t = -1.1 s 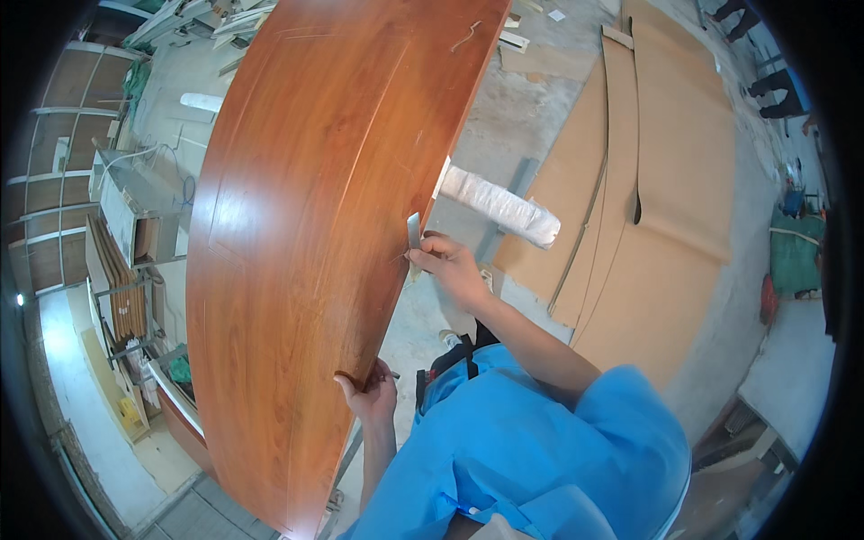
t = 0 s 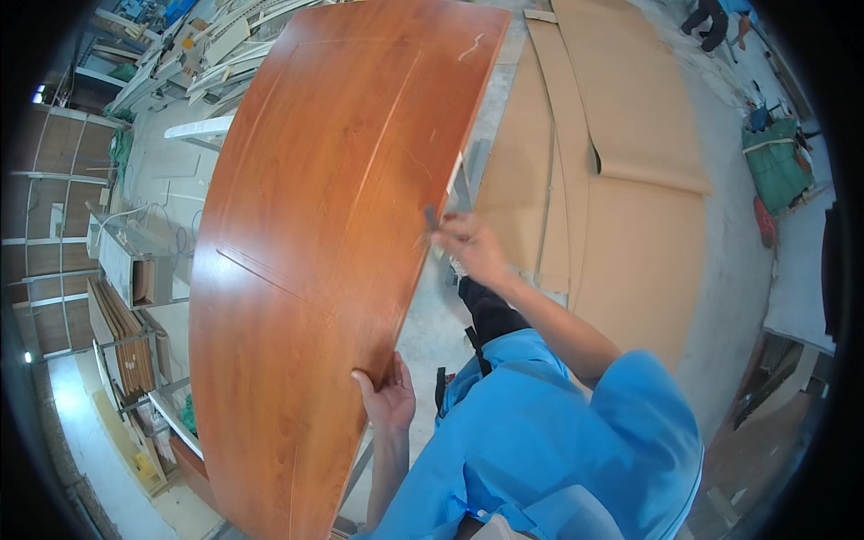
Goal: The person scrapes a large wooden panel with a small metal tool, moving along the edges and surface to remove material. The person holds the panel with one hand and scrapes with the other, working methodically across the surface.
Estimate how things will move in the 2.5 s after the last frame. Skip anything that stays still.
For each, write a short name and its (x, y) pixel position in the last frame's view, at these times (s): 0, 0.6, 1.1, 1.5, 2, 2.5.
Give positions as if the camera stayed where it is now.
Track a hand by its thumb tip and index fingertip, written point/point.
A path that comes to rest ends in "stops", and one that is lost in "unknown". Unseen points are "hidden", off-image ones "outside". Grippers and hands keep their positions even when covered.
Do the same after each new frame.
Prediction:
small metal scraper blade: (431, 220) (482, 64) (401, 284) (422, 261) (397, 330) (376, 374)
left hand: (354, 372)/(381, 358) (311, 408)/(295, 399) unknown
right hand: (440, 234)/(439, 234) (486, 80)/(485, 70) (433, 281)/(415, 265) (438, 273)/(420, 249) (419, 337)/(400, 321) (406, 380)/(383, 363)

